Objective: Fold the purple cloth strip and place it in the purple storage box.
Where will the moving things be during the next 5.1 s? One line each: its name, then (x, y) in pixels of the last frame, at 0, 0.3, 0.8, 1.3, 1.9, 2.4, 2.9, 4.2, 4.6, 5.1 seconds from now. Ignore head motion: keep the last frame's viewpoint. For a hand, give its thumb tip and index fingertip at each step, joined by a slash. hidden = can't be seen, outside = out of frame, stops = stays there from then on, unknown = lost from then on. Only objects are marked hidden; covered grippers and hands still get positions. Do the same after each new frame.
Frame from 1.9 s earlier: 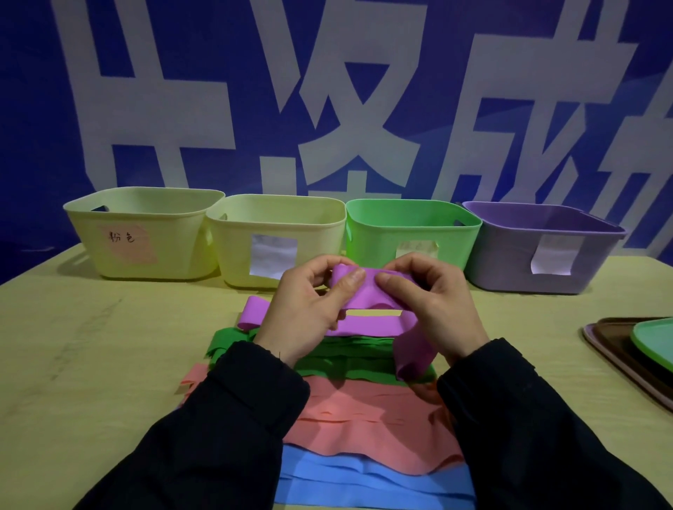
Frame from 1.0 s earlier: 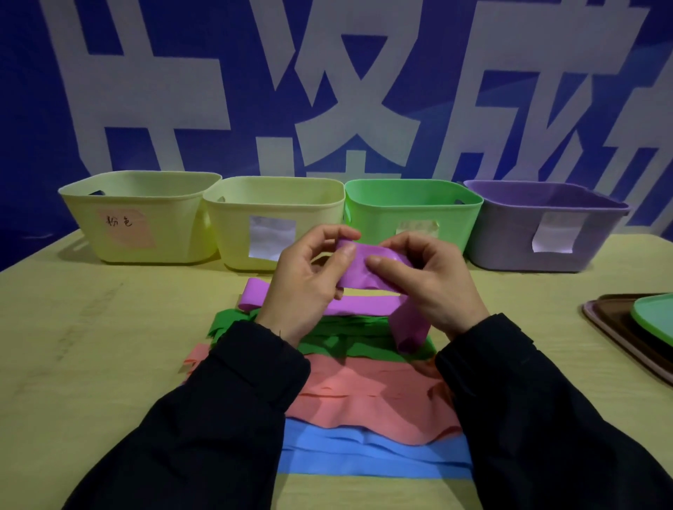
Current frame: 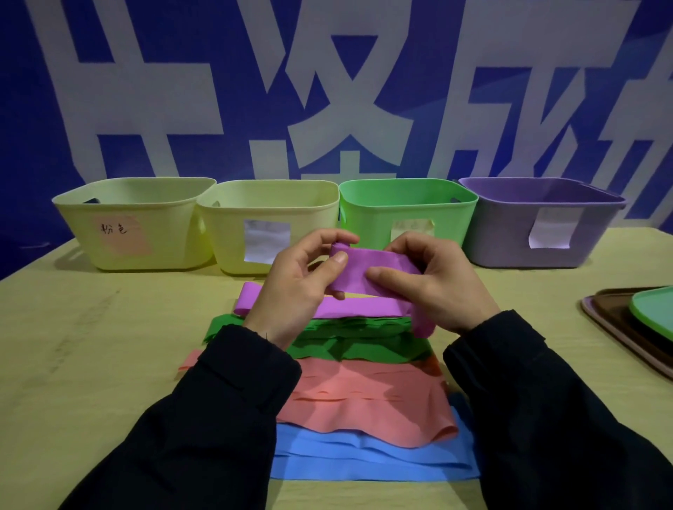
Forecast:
purple cloth strip: (370, 269) (371, 268) (376, 271) (370, 276) (372, 274) (368, 270) (361, 267) (371, 255) (366, 262) (366, 259)
left hand: (349, 255)/(359, 241) (356, 258)/(341, 229) (366, 261)/(363, 237) (356, 254)/(366, 240) (359, 260)/(358, 234) (357, 256)/(353, 226) (338, 242)/(332, 219) (351, 254)/(341, 218) (352, 254)/(355, 231) (354, 251)/(326, 235)
right hand: (368, 271)/(385, 268) (378, 257)/(386, 263) (374, 257)/(372, 262) (366, 258)/(364, 264) (372, 261)/(381, 264) (369, 261)/(381, 265) (372, 272)/(387, 271) (388, 244)/(381, 248) (381, 249)/(372, 253) (385, 247)/(376, 250)

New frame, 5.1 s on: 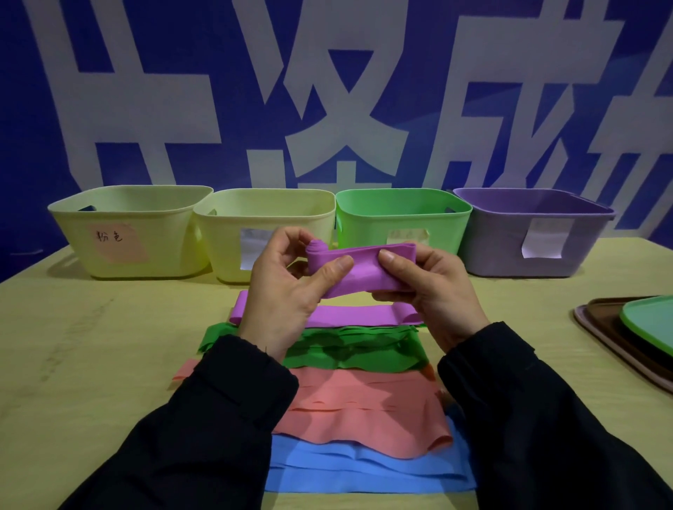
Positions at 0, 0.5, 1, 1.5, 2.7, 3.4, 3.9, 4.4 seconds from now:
purple cloth strip: (362, 269) (361, 271) (365, 266) (352, 268) (356, 264) (462, 220) (530, 196) hidden
left hand: (350, 261)/(322, 244) (345, 264)/(348, 247) (351, 262)/(348, 241) (342, 256)/(331, 240) (349, 263)/(357, 234) (455, 221)/(455, 209) (519, 202)/(520, 193) (507, 203)/(512, 200)
right hand: (380, 257)/(372, 260) (373, 254)/(361, 258) (381, 256)/(374, 257) (368, 271)/(360, 264) (362, 276)/(369, 267) (468, 234)/(479, 220) (534, 201)/(541, 203) (518, 194)/(517, 199)

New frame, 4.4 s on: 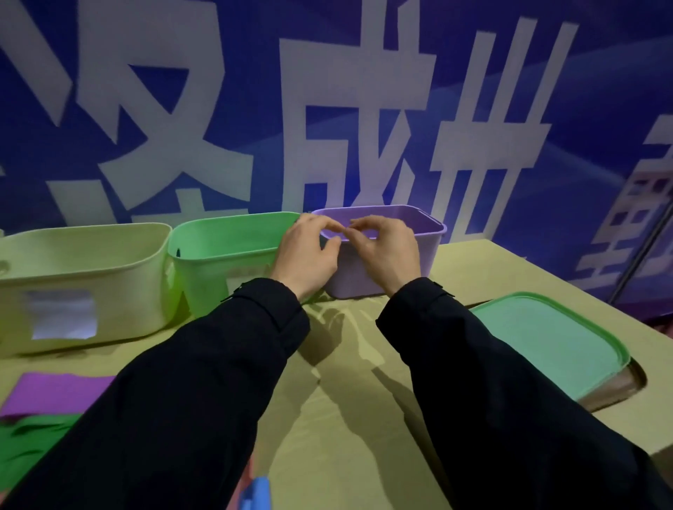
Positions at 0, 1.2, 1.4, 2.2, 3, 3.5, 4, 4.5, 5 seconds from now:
purple cloth strip: (61, 393) (69, 416) (21, 390) outside (56, 429) (65, 437) (86, 434) (54, 455) (56, 455)
left hand: (336, 236)/(342, 231) (21, 382)/(9, 404) outside outside (113, 325)/(122, 321) (129, 338)/(137, 330) (126, 342)/(141, 349) (100, 354)/(113, 351) (116, 351)/(109, 349)
right hand: (347, 225)/(352, 228) (113, 397)/(120, 401) (133, 381)/(139, 389) (7, 272)/(2, 280) (136, 325)/(122, 357) (144, 330)/(131, 346) (146, 348)/(142, 343) (138, 347)/(129, 349) (132, 351)/(121, 347)

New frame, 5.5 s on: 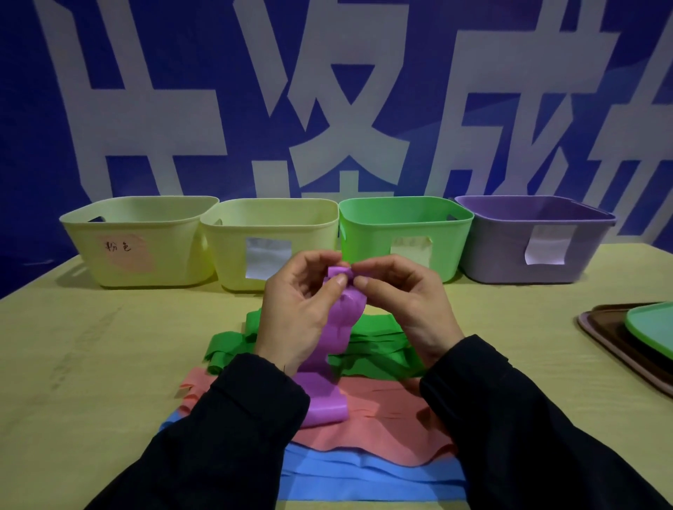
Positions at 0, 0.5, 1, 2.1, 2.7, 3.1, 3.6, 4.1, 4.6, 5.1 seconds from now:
purple cloth strip: (334, 334) (330, 336) (332, 335) (339, 336) (333, 339) (336, 335) (356, 295) (341, 286) (379, 299) (368, 293)
left hand: (346, 279)/(341, 257) (339, 275)/(341, 256) (333, 278)/(342, 268) (349, 278)/(337, 254) (337, 277)/(345, 262) (340, 272)/(335, 255) (351, 257)/(349, 268) (340, 262)/(345, 254) (345, 265)/(341, 250) (354, 279)/(350, 255)
right hand: (357, 283)/(356, 265) (354, 279)/(360, 264) (351, 290)/(353, 269) (357, 278)/(360, 276) (358, 275)/(357, 266) (360, 276)/(356, 264) (367, 268)/(371, 259) (354, 265)/(349, 235) (356, 278)/(362, 268) (347, 285)/(343, 274)

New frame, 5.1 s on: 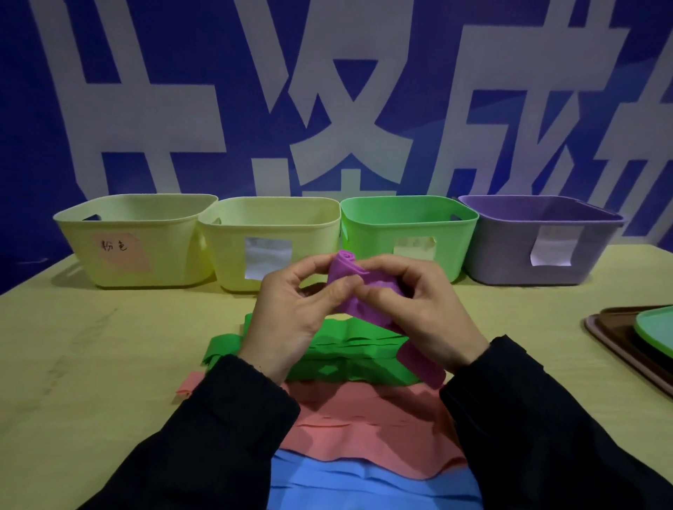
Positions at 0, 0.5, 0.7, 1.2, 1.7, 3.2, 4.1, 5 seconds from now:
purple cloth strip: (373, 298) (393, 311) (388, 309) (376, 293) (375, 291) (372, 276) stops
left hand: (359, 282)/(354, 257) (370, 289)/(358, 265) (361, 274)/(345, 252) (361, 271)/(363, 254) (353, 272)/(355, 240) (345, 266)/(337, 250) (352, 271)/(341, 247) (349, 268)/(341, 243)
right hand: (351, 288)/(347, 278) (366, 276)/(360, 284) (364, 293)/(358, 263) (361, 282)/(369, 281) (370, 277)/(377, 285) (395, 274)/(408, 263) (391, 261)/(380, 259) (390, 260)/(378, 252)

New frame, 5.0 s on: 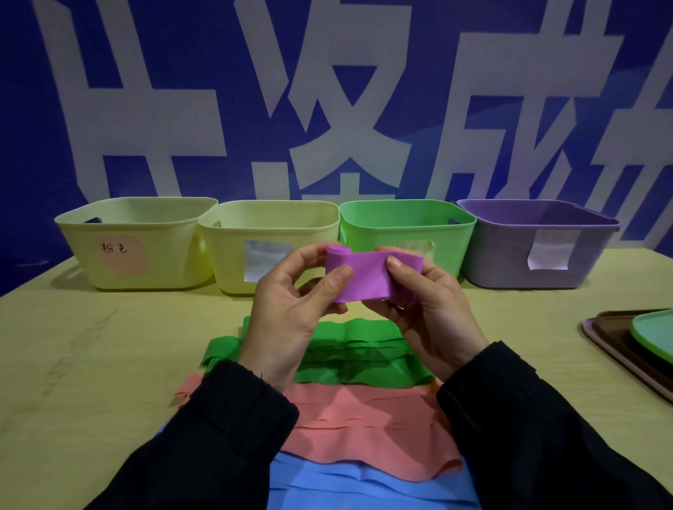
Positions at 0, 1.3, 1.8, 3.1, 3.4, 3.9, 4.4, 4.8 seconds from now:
purple cloth strip: (369, 276) (362, 280) (358, 274) (351, 282) (352, 282) (357, 284) stops
left hand: (346, 272)/(339, 247) (359, 281)/(339, 256) (355, 275)/(332, 248) (362, 283)/(347, 261) (350, 274)/(338, 248) (355, 280)/(337, 258) (357, 282)/(357, 257) (352, 284)/(358, 259)
right hand: (387, 264)/(375, 256) (373, 272)/(361, 272) (377, 273)/(365, 265) (360, 289)/(365, 284) (371, 280)/(368, 278) (380, 273)/(373, 273) (364, 278)/(369, 280) (361, 283)/(375, 283)

